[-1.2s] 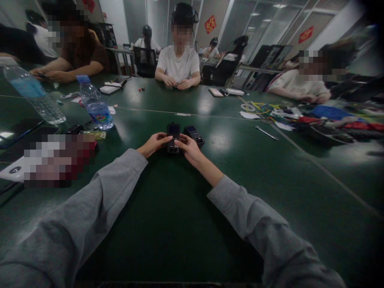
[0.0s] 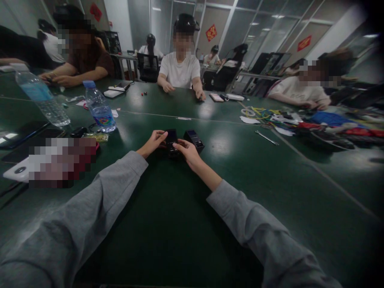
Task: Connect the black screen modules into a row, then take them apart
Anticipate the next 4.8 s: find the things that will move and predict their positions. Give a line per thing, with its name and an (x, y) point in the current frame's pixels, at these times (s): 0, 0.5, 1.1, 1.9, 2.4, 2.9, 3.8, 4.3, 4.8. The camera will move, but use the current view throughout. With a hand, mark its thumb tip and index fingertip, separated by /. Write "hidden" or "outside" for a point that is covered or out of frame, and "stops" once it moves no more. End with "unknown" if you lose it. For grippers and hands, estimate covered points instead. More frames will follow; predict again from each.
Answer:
black plastic module casing: (172, 140) (167, 144) (171, 145) (169, 141) (171, 143) (170, 142) (151, 138) (153, 139) (155, 140)
black plastic module casing: (194, 140) (194, 140) (194, 140) (191, 140) (183, 143) (182, 143) (189, 141) stops
green circuit board with screen: (174, 153) (174, 153) (174, 153) (174, 153) (174, 153) (174, 153) (174, 153) (166, 141) (173, 141)
left hand: (168, 133)/(165, 133) (169, 139)/(166, 131) (178, 158)/(176, 133) (174, 153)/(169, 129) (175, 157)/(171, 129) (175, 157)/(171, 130) (151, 148)/(153, 131) (165, 151)/(166, 132) (175, 152)/(176, 136)
right hand: (173, 145)/(175, 140) (170, 144)/(172, 142) (173, 142)/(174, 141) (192, 147)/(193, 134) (181, 155)/(182, 137) (178, 156)/(181, 138) (186, 150)/(190, 135) stops

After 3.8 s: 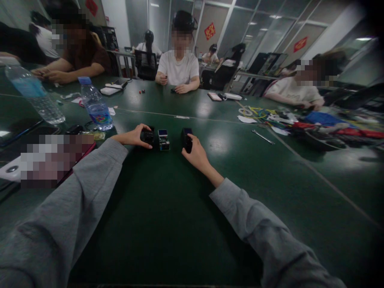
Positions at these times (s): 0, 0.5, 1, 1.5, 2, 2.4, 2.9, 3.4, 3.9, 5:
black plastic module casing: (148, 137) (150, 138) (152, 138) (154, 139) (154, 139) (155, 139) (159, 139) (159, 139) hidden (163, 140)
black plastic module casing: (187, 139) (186, 139) (185, 139) (204, 133) (200, 140) (202, 137) stops
green circuit board with screen: (164, 140) (164, 140) (170, 139) (171, 140) (171, 140) (171, 140) (171, 140) (171, 140) hidden (174, 140)
left hand: (149, 147)/(150, 130) (163, 150)/(164, 130) (173, 151)/(173, 135) (146, 151)/(151, 124) (148, 150)/(155, 127) (149, 150)/(156, 127) (157, 151)/(158, 128) (158, 151)/(159, 127) unknown
right hand: (184, 149)/(188, 134) (183, 148)/(188, 134) (183, 148)/(187, 134) (200, 141)/(207, 127) (195, 144)/(197, 133) (189, 150)/(185, 143) (187, 151)/(182, 143) stops

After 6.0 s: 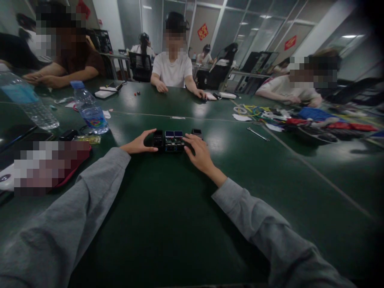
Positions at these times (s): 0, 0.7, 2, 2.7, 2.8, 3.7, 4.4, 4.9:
black plastic module casing: (197, 134) (197, 134) (191, 138) (192, 135) (192, 135) (194, 140) (196, 140) (244, 164)
left hand: (156, 149)/(155, 129) (156, 150)/(155, 129) (147, 132)/(148, 136) (150, 137)/(147, 144) stops
right hand: (186, 147)/(183, 139) (182, 151)/(178, 143) (190, 146)/(190, 135) (182, 151)/(177, 139) (182, 151)/(178, 139) (200, 139)/(200, 136) (198, 143)/(204, 135) unknown

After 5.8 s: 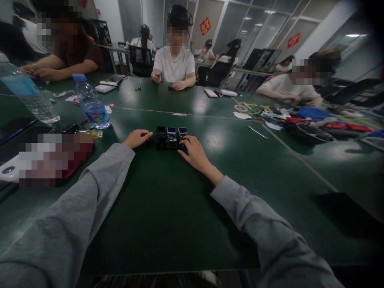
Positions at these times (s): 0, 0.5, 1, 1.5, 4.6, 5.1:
green circuit board with screen: (183, 137) (189, 136) (192, 138) (190, 140) hidden hidden
right hand: (180, 151)/(178, 144) (194, 143)/(191, 138) (194, 142)/(196, 137) (198, 139)/(198, 137) unknown

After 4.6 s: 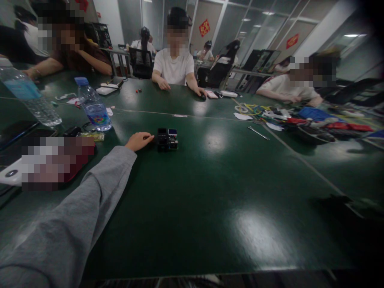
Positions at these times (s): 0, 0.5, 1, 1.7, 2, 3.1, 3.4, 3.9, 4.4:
black plastic module casing: (349, 214) hidden hidden (197, 140) stops

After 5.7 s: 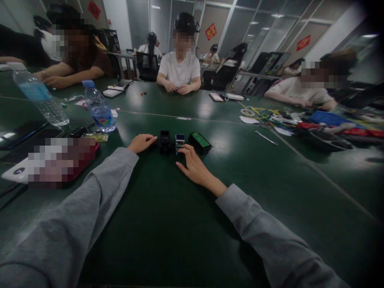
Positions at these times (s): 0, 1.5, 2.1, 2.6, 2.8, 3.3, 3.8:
left hand: (156, 138)/(154, 144) (154, 142)/(156, 139) (154, 142)/(156, 140) (155, 136)/(156, 133) (158, 135)/(157, 130) (164, 140)/(163, 133) (163, 139)/(164, 134)
right hand: (178, 163)/(178, 152) (179, 162)/(177, 151) (183, 157)/(187, 146) (183, 157)/(186, 146) (183, 157)/(186, 147) (181, 157)/(184, 147) (200, 144)/(203, 138)

